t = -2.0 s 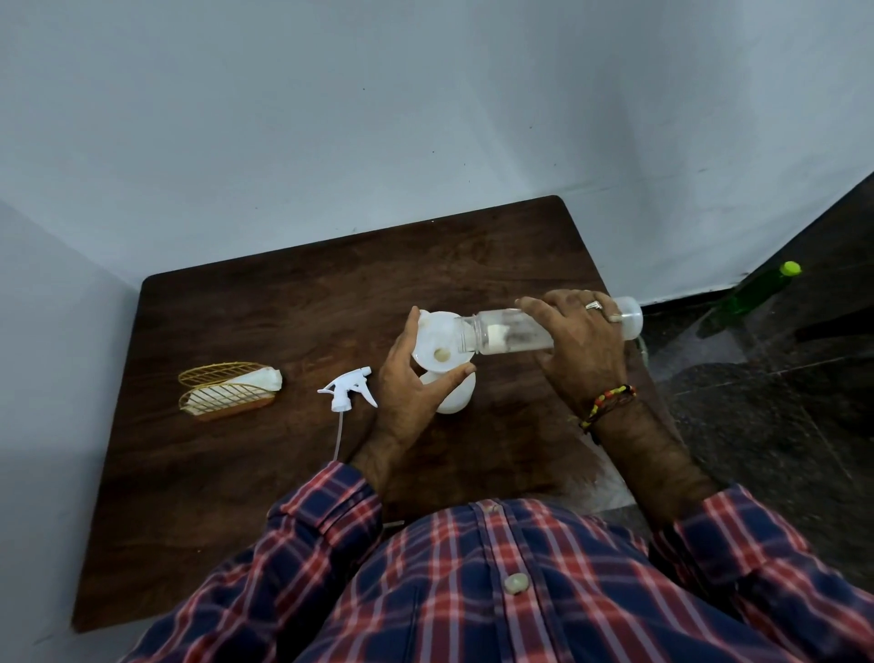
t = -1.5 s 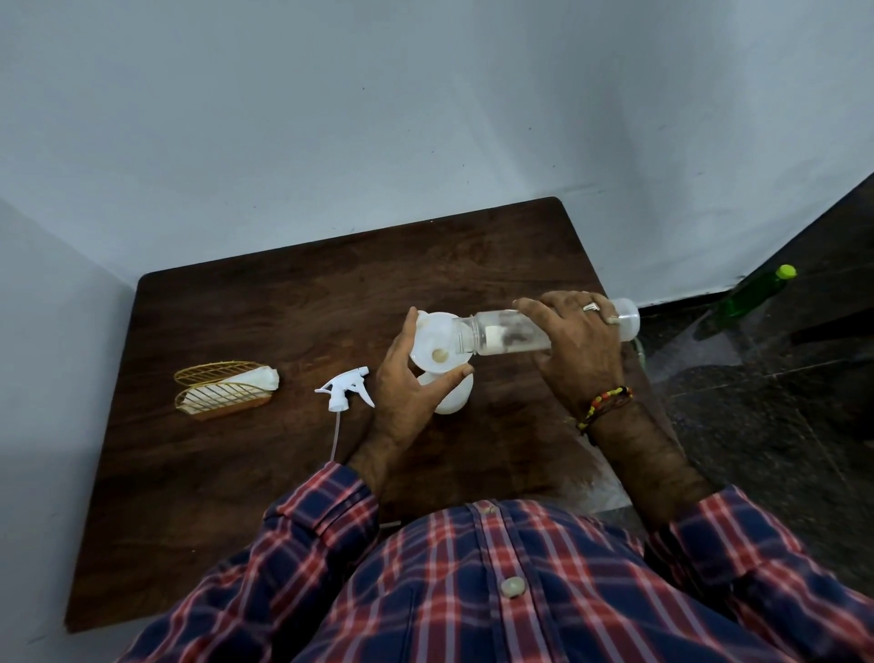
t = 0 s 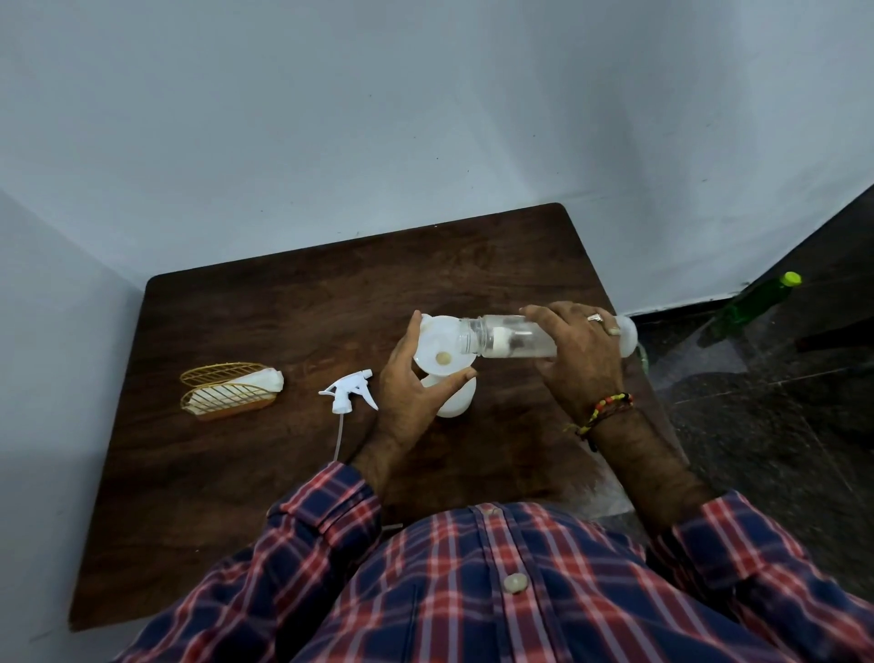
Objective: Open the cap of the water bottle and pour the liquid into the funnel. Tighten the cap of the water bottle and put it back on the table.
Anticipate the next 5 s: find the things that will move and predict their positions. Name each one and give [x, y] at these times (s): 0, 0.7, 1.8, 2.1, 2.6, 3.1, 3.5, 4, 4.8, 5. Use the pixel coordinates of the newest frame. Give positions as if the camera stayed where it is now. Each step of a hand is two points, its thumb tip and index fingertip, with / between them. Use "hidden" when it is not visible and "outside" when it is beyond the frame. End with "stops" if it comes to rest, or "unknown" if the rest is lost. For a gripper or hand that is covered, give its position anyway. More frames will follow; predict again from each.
clear water bottle: [542, 336] [518, 337] [518, 334] [478, 355] [454, 387] [438, 377] [406, 357] [411, 330] [420, 318] [422, 328]
purple bottle cap: hidden hidden [387, 433] [387, 433] [385, 432] [370, 402] [260, 251] [320, 256] [343, 220] [346, 217]
left hand: [473, 370]/[417, 315] [473, 372]/[418, 315] [332, 418]/[311, 397] [313, 443]/[294, 427] [397, 444]/[378, 407] [391, 409]/[367, 385] [263, 251]/[255, 235] [340, 275]/[306, 234] [347, 244]/[328, 202] [343, 234]/[341, 192]
right hand: [536, 355]/[530, 313] [507, 366]/[519, 320] [484, 354]/[511, 326] [436, 375]/[473, 341] [415, 410]/[453, 376] [399, 400]/[436, 359] [374, 387]/[408, 345] [380, 365]/[411, 305] [384, 343]/[405, 280] [387, 344]/[400, 298]

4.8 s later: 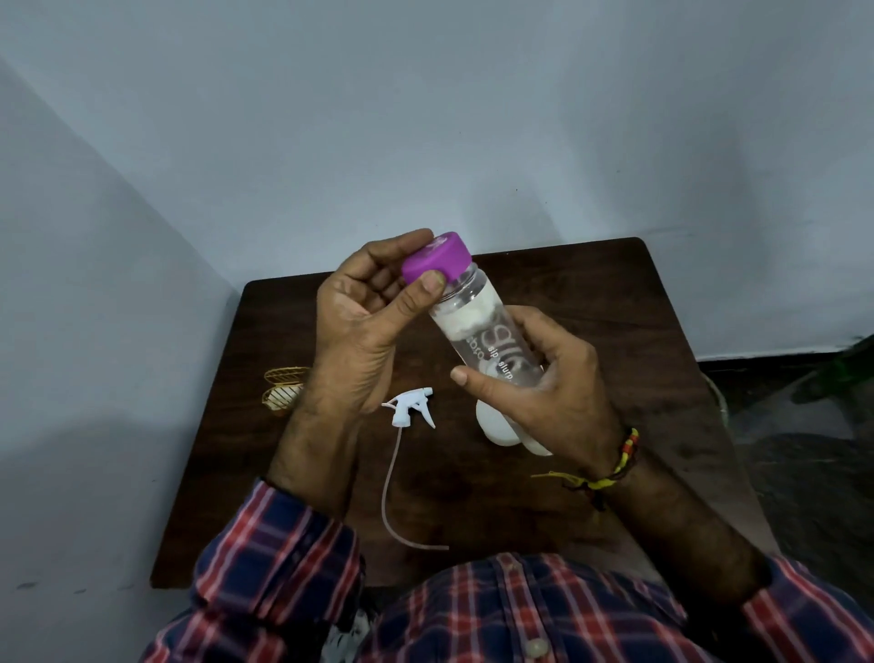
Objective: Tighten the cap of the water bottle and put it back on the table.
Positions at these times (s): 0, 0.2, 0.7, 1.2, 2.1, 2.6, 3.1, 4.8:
clear water bottle: [494, 353] [495, 362] [499, 346] [493, 346] [479, 359] [468, 352] [460, 359] [346, 360]
purple bottle cap: [437, 260] [440, 257] [450, 242] [441, 241] [429, 261] [410, 252] [403, 254] [302, 313]
left hand: [439, 282]/[422, 241] [437, 273]/[435, 232] [405, 234]/[410, 221] [401, 251]/[395, 214] [421, 249]/[380, 206] [414, 248]/[348, 200] [409, 255]/[367, 204] unknown
right hand: [458, 373]/[483, 314] [462, 375]/[477, 330] [460, 354]/[487, 301] [455, 354]/[485, 297] [441, 371]/[471, 316] [427, 364]/[453, 313] [433, 355]/[439, 332] [324, 371]/[351, 339]

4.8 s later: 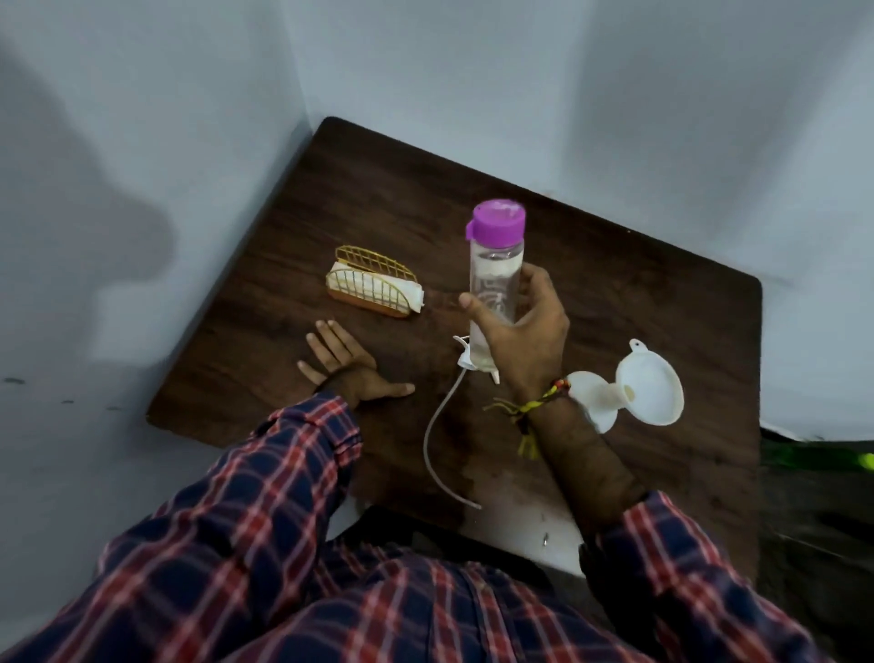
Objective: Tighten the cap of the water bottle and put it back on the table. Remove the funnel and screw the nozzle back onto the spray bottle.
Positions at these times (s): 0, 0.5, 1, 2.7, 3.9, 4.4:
clear water bottle: [494, 294] [423, 166] [425, 143] stops
purple bottle cap: [497, 223] [434, 106] [429, 89] stops
white plastic funnel: [647, 387] [647, 387] [647, 387] [647, 387] [647, 387] [665, 380]
white spray nozzle with tube: [474, 357] [474, 357] [474, 357] [472, 342] outside outside
right hand: [464, 296]/[504, 270] [401, 168]/[433, 157] [402, 145]/[438, 131] [455, 345]/[486, 333] [840, 315]/outside [834, 342]/outside

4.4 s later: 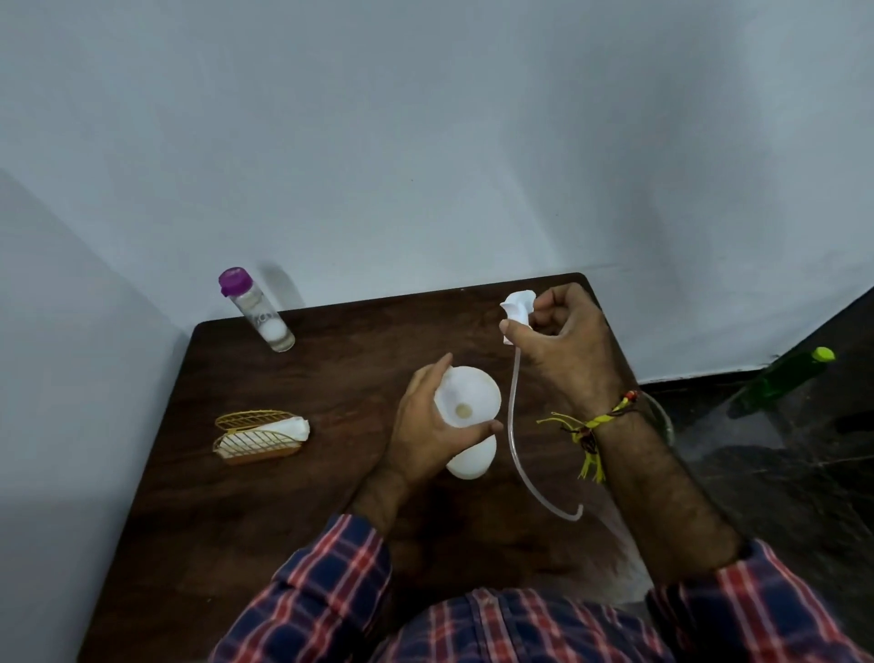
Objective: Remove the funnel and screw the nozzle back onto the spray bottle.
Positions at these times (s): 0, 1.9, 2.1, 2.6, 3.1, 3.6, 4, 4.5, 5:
white plastic funnel: [467, 396] hidden [347, 326] stops
white spray nozzle with tube: [518, 312] [447, 306] [448, 299] [480, 269] [526, 274] [537, 288] [496, 338] [466, 401] [462, 404]
right hand: [503, 319]/[536, 304] [441, 323]/[459, 307] [442, 314]/[463, 300] [469, 272]/[499, 266] [520, 264]/[543, 270] [524, 289]/[550, 290] [486, 369]/[508, 350] [459, 426]/[466, 391] [463, 429]/[461, 416]

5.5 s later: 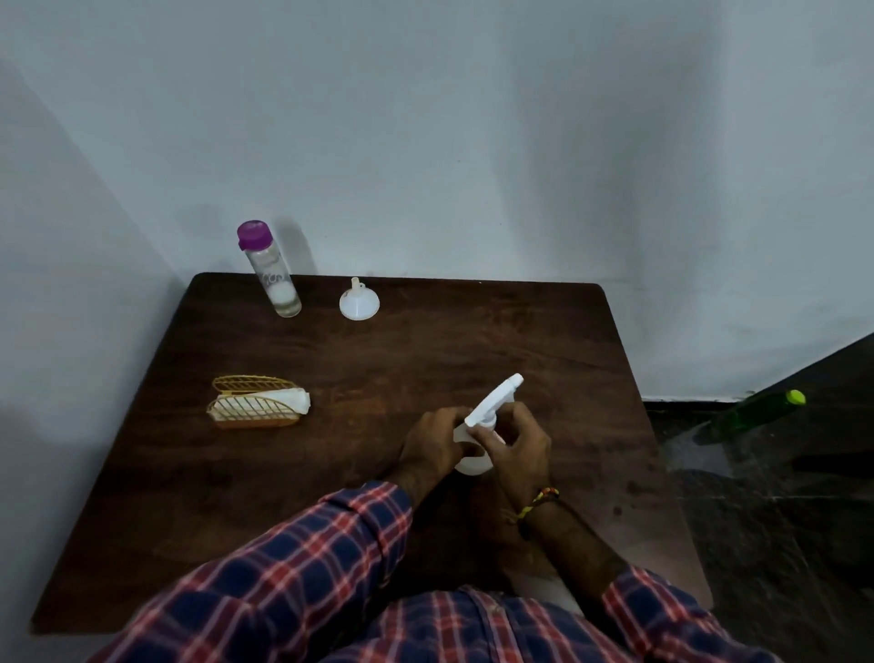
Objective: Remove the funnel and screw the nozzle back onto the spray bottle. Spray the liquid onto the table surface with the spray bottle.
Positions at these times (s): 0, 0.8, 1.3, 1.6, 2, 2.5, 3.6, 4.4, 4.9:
white spray nozzle with tube: [493, 402] [493, 404] [490, 401] [493, 401] [518, 375] [543, 323] [543, 336] [429, 431] [420, 491]
white spray bottle body: [472, 451] [471, 450] [470, 447] [470, 450] [483, 429] [507, 417] [497, 421] [488, 534] [501, 582]
left hand: [486, 445]/[478, 418] [484, 436]/[475, 423] [487, 452]/[473, 419] [490, 481]/[485, 418] [517, 452]/[483, 400] [539, 469]/[505, 391] [536, 461]/[491, 386] [360, 542]/[340, 463] [357, 542]/[339, 463]
right hand: [475, 426]/[486, 421] [474, 422]/[488, 416] [474, 426]/[479, 419] [484, 425]/[483, 413] [497, 399]/[502, 386] [533, 358]/[518, 343] [493, 366]/[513, 334] [405, 441]/[415, 441] [388, 510]/[411, 495]

